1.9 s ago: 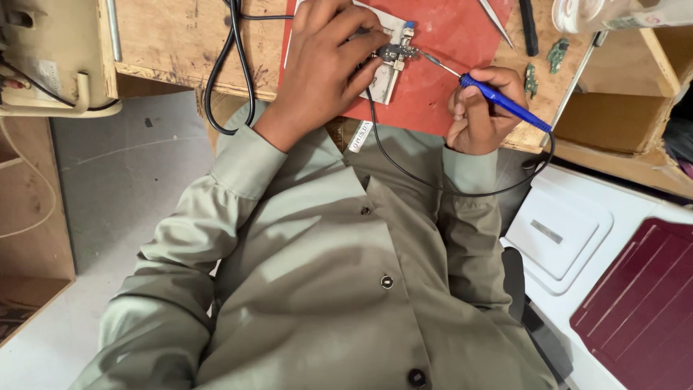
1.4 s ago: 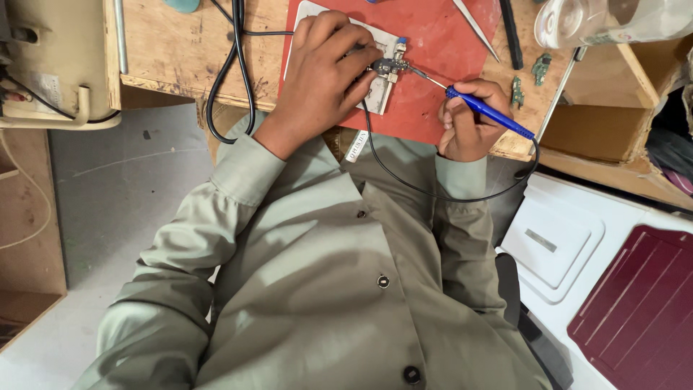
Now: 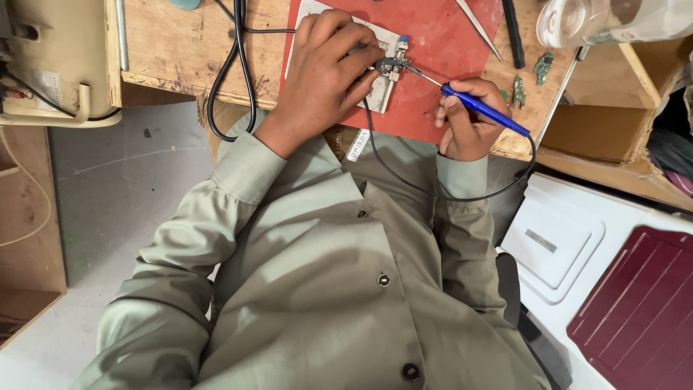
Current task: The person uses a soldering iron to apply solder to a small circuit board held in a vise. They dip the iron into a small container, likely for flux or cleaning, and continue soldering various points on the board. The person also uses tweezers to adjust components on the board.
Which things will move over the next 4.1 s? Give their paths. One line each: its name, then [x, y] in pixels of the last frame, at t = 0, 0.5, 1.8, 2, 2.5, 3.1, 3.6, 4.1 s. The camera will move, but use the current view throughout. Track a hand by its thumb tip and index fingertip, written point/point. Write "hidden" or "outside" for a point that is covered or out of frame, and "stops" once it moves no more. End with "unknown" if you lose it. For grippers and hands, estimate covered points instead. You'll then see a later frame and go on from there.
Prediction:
blue soldering iron: [471, 102] [472, 102] [462, 121] [429, 161] [394, 155] [409, 150] [469, 121] [471, 106]
right hand: [451, 95]/[458, 88] [451, 95]/[457, 89] [440, 113]/[443, 106] [415, 141]/[418, 128] [389, 138]/[388, 125] [397, 133]/[400, 120] [467, 119]/[467, 108] [455, 97]/[457, 94]

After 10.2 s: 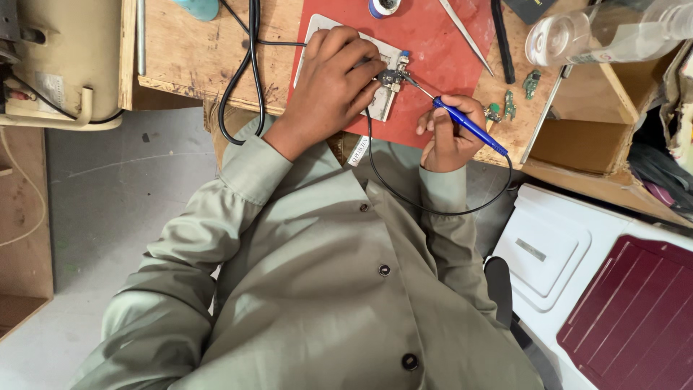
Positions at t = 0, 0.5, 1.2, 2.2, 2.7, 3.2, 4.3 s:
blue soldering iron: [457, 115] [456, 115] [459, 119] [460, 119] [461, 119] [469, 118] [433, 132]
right hand: [441, 106]/[446, 101] [440, 107]/[446, 103] [443, 110]/[448, 106] [445, 111]/[450, 107] [446, 110]/[452, 106] [456, 108]/[460, 103] [415, 120]/[423, 120]

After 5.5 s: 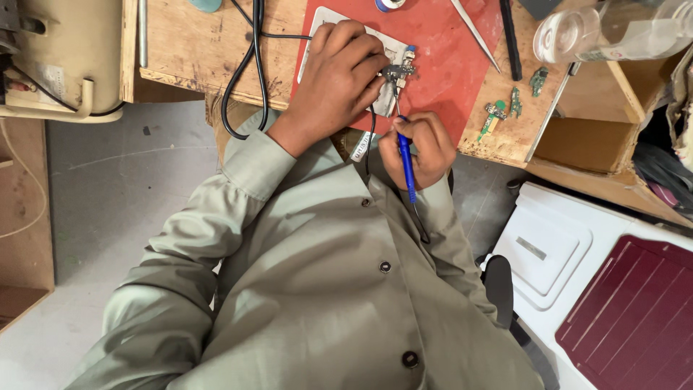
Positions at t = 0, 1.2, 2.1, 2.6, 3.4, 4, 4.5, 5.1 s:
blue soldering iron: [405, 148] [409, 149] [425, 142] [447, 122] [480, 93] stops
right hand: [394, 124]/[401, 118] [394, 126]/[400, 117] [415, 120]/[421, 114] [427, 106]/[435, 97] [461, 81]/[460, 75] stops

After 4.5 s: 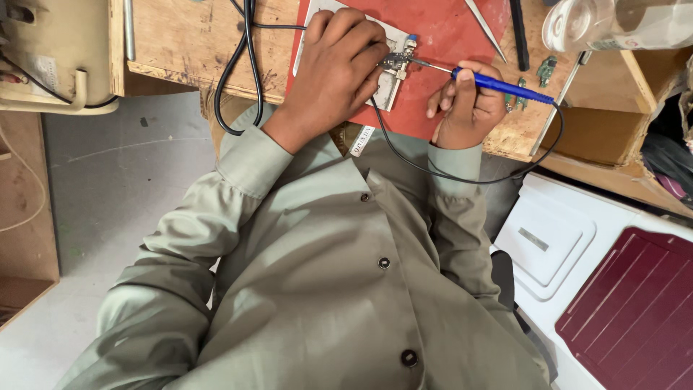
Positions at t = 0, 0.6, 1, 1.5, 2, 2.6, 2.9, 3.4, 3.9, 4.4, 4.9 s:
blue soldering iron: [485, 81] [486, 83] [485, 83] [474, 98] [482, 20] [475, 84] [432, 125] [469, 130] [474, 129] [465, 124] [451, 118]
right hand: [468, 71]/[463, 66] [471, 73]/[467, 69] [469, 74]/[465, 67] [452, 83]/[455, 75] [453, 21]/[459, 27] [446, 72]/[452, 64] [416, 101]/[424, 93] [452, 113]/[462, 105] [457, 114]/[466, 105] [448, 110]/[456, 99] [432, 101]/[440, 91]

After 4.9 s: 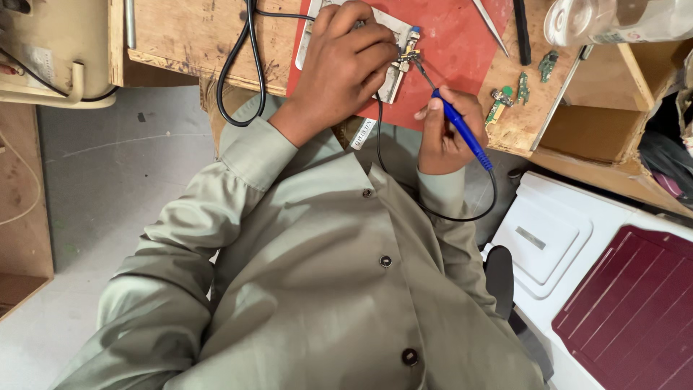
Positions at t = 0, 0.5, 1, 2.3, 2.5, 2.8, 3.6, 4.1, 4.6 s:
blue soldering iron: [454, 117] [441, 123] [448, 113] hidden hidden outside [489, 88] stops
right hand: [435, 100]/[443, 91] [424, 102]/[430, 93] [430, 100]/[436, 88] outside unknown

